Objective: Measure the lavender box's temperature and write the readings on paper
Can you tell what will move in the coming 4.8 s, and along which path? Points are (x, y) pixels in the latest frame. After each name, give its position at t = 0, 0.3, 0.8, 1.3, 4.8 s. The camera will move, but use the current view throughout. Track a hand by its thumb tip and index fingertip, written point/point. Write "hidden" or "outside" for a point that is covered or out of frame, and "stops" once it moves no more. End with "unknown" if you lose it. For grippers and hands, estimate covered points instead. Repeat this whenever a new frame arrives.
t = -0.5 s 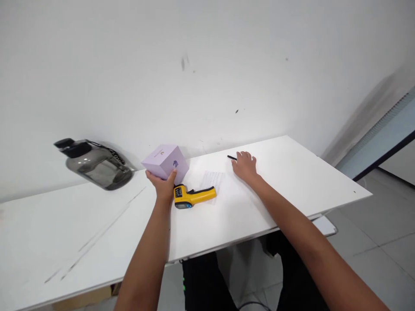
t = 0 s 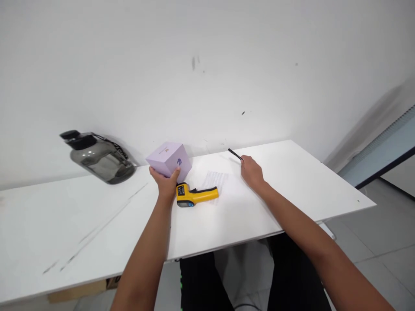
black pen: (237, 156) (225, 180) (232, 189) (240, 176) (246, 171)
right hand: (241, 162)/(239, 160) (222, 183)/(229, 176) (230, 179)/(228, 173) (223, 176)/(227, 180) (226, 171)/(230, 179)

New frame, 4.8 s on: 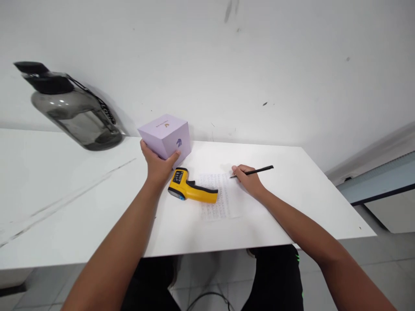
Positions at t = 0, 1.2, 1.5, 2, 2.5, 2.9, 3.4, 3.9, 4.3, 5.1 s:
lavender box: (166, 139) (168, 138) (168, 140) (170, 144) (185, 151) stops
yellow infrared thermometer: (189, 188) (189, 188) (184, 188) (199, 177) (207, 174) (207, 173) (206, 172) (206, 172) (205, 172) (217, 167)
black pen: (252, 172) (232, 167) stops
left hand: (179, 153)/(144, 136) (179, 153)/(145, 138) (177, 152)/(146, 139) (165, 146)/(150, 138) (179, 153)/(170, 141) (184, 158)/(170, 141) (184, 158)/(173, 142) (184, 158)/(173, 142) (184, 157)/(174, 143) (178, 152)/(172, 144)
right hand: (231, 167)/(233, 177) (213, 177)/(214, 165) (183, 209)/(190, 177) (195, 194)/(195, 189) (194, 187)/(203, 185) (196, 186)/(202, 184) (195, 184)/(202, 185) (195, 185)/(201, 185) (194, 185)/(201, 185) (206, 176)/(212, 168)

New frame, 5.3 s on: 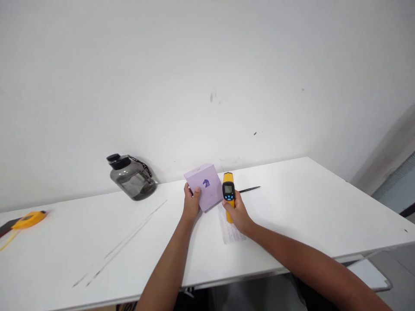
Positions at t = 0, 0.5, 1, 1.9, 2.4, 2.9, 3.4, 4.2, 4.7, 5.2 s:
yellow infrared thermometer: (229, 191) (223, 194) (226, 194) (226, 192) (226, 192) (225, 192) (223, 193) (219, 198) (227, 199) (231, 201)
left hand: (198, 187)/(193, 182) (198, 186)/(193, 182) (198, 186)/(193, 182) (198, 187)/(193, 181) (199, 187)/(193, 181) (199, 187)/(194, 181) (199, 187)/(194, 181) (202, 192)/(194, 183) (210, 192)/(196, 186) (215, 197)/(198, 184)
right hand: (222, 201)/(226, 193) (218, 209)/(223, 193) (221, 208)/(224, 192) (221, 204)/(224, 196) (220, 203)/(224, 196) (220, 204)/(224, 194) (219, 205)/(221, 196) (219, 214)/(220, 203) (225, 221)/(230, 216) (226, 226)/(230, 213)

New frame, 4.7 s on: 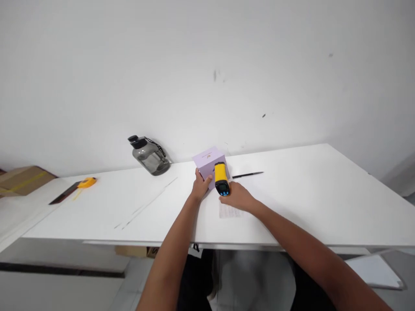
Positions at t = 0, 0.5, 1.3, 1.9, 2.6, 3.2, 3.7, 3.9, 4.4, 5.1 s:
black pen: (248, 175) (248, 175) (248, 175) (253, 158) (261, 165) (258, 181) stops
left hand: (212, 174)/(201, 167) (215, 178)/(202, 166) (217, 180)/(201, 165) (217, 179)/(201, 164) (217, 179)/(201, 164) (217, 179)/(201, 164) (217, 179)/(202, 164) (217, 179)/(202, 164) (216, 178)/(199, 164) (214, 176)/(197, 164)
right hand: (221, 199)/(226, 195) (222, 204)/(228, 193) (234, 205)/(237, 180) (257, 166)/(255, 166) (251, 172)/(256, 168) (242, 176)/(245, 186) (242, 179)/(246, 188) stops

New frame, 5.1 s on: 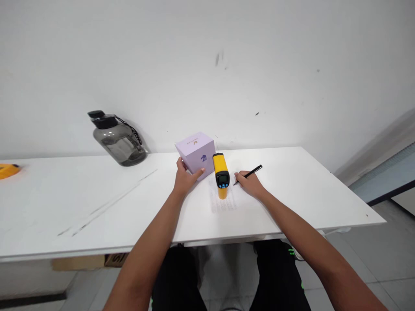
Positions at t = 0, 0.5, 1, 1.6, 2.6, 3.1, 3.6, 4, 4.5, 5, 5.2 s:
lavender box: (196, 155) (197, 155) (195, 155) (198, 154) (194, 154) (183, 151) (190, 155) (191, 154) (199, 157) stops
black pen: (249, 174) (250, 173) (249, 174) (249, 173) (250, 178) (237, 177) stops
left hand: (204, 169)/(184, 156) (204, 169)/(185, 155) (202, 167)/(183, 153) (203, 167)/(185, 152) (199, 165)/(179, 154) (193, 162)/(168, 155) (196, 164)/(176, 156) (196, 164)/(177, 155) (203, 169)/(186, 157) stops
right hand: (235, 174)/(239, 183) (235, 172)/(238, 182) (235, 173)/(238, 182) (236, 172)/(239, 181) (240, 169)/(241, 166) (248, 172)/(244, 166) (215, 193)/(215, 172) (207, 182)/(213, 178) (205, 184)/(212, 183) (207, 181)/(212, 181) (207, 181)/(212, 181)

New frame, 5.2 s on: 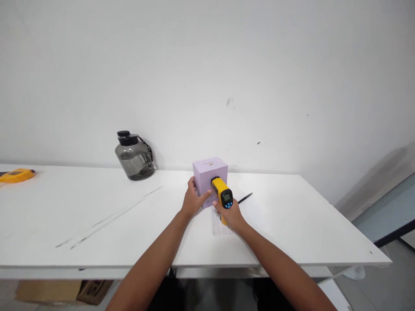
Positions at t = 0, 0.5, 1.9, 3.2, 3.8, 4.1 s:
yellow infrared thermometer: (223, 195) (223, 195) (235, 186) (227, 187) stops
left hand: (210, 190)/(195, 176) (210, 190)/(196, 176) (207, 191)/(186, 179) (203, 191)/(181, 176) (205, 218)/(184, 200) (210, 217)/(198, 203)
right hand: (213, 201)/(216, 201) (212, 202)/(216, 201) (227, 191)/(232, 189) (223, 193)/(229, 187) (226, 195)/(226, 193) (223, 197)/(225, 190)

